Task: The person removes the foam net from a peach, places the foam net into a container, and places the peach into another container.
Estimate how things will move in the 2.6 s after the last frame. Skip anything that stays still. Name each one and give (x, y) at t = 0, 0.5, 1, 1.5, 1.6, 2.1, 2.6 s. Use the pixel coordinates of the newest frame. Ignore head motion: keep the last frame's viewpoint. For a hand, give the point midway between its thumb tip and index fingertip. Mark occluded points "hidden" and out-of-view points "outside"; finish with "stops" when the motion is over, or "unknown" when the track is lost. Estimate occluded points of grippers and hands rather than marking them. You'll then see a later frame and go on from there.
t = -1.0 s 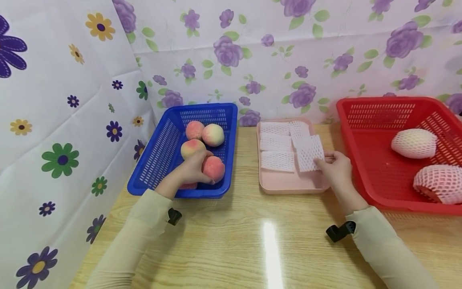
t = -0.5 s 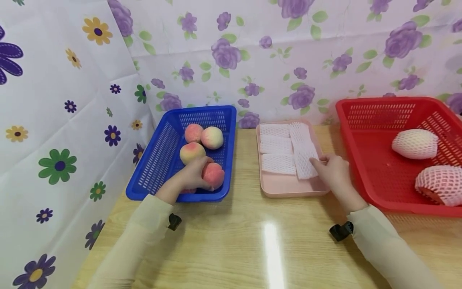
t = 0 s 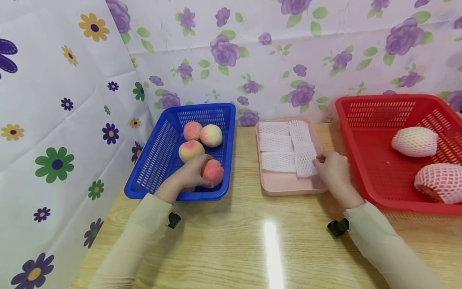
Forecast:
left hand: (211, 171) (208, 166) (209, 155) (235, 142) (244, 142) (280, 153) (316, 169)
right hand: (311, 159) (312, 155) (311, 155) (325, 133) (327, 126) (346, 96) (370, 91)

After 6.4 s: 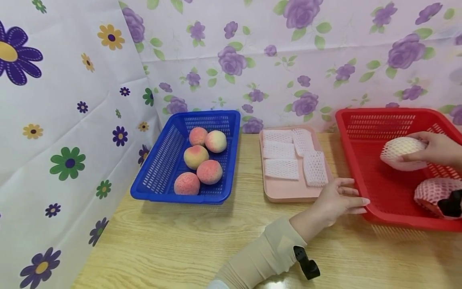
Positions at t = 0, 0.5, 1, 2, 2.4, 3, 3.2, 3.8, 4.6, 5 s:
pale yellow peach with pink blush: (404, 153) (393, 153) (389, 149) (375, 154) (364, 163) (353, 175) (344, 183) (317, 205) (300, 223) (301, 228)
white foam net: (404, 153) (393, 153) (389, 149) (375, 154) (364, 163) (353, 175) (345, 183) (318, 205) (301, 223) (302, 228)
left hand: (356, 189) (356, 189) (352, 186) (342, 160) (344, 162) (333, 174) (326, 181) (301, 200) (286, 217) (287, 222)
right hand: (398, 149) (383, 149) (379, 146) (367, 149) (359, 158) (344, 168) (336, 176) (312, 196) (296, 214) (296, 219)

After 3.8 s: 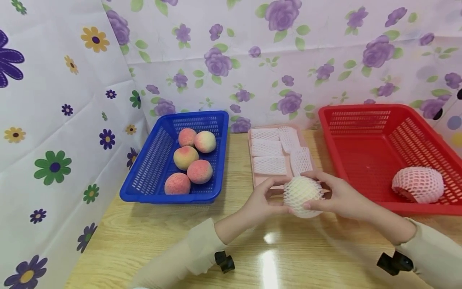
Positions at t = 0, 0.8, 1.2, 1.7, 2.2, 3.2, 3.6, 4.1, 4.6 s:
pale yellow peach with pink blush: (303, 197) (288, 215) (289, 221) (290, 220) (290, 218) (288, 218) (286, 216) (281, 215) (279, 215)
white foam net: (304, 197) (289, 215) (290, 221) (290, 220) (292, 218) (293, 218) stops
left hand: (288, 194) (275, 211) (276, 216) (276, 215) (280, 215) (289, 216) (288, 215) (279, 208) (272, 205)
right hand: (298, 188) (284, 207) (284, 212) (286, 218) (292, 216) (295, 215) (296, 217) (297, 213) (300, 213)

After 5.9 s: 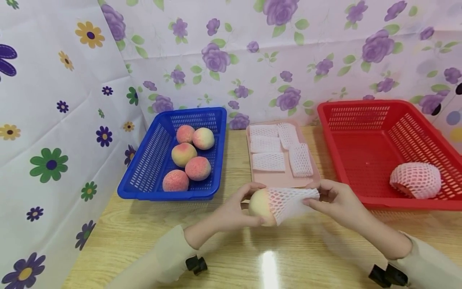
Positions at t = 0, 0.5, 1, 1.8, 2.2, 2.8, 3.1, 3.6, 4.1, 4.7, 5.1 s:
pale yellow peach with pink blush: (266, 206) (233, 181) (188, 163) (160, 152) (162, 153) (162, 153) (164, 157) (164, 160) (165, 161) stops
white foam net: (291, 203) (283, 183) (281, 167) (274, 166) (273, 174) (272, 177) stops
left hand: (262, 200) (228, 179) (184, 162) (158, 151) (159, 151) (158, 150) (160, 155) (160, 159) (163, 162) (165, 165) (157, 160)
right hand: (300, 197) (291, 177) (291, 164) (283, 162) (281, 167) (279, 170) (280, 171) (280, 170) (281, 172) stops

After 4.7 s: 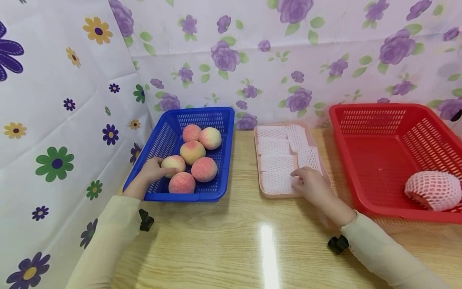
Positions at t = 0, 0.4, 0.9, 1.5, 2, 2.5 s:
left hand: (171, 165) (163, 160) (175, 145) (204, 130) (238, 134) (268, 143)
right hand: (288, 179) (290, 178) (302, 169) (348, 155) (396, 154) (432, 159)

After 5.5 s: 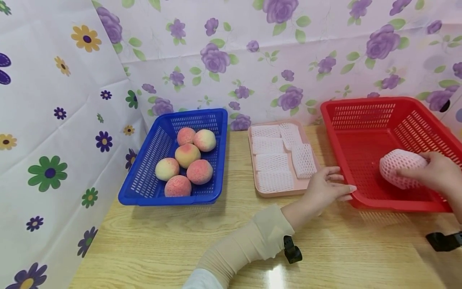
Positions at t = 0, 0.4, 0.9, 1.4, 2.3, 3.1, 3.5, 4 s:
pink peach wrapped in foam net: (404, 169) (403, 164) (404, 160) (398, 163) (378, 174) (339, 189) (317, 202) (296, 219)
left hand: (344, 177) (344, 177) (344, 178) (344, 177) (345, 167) (315, 183) (296, 196) (280, 211)
right hand: (401, 163) (404, 158) (402, 151) (388, 152) (369, 162) (333, 177) (310, 191) (290, 207)

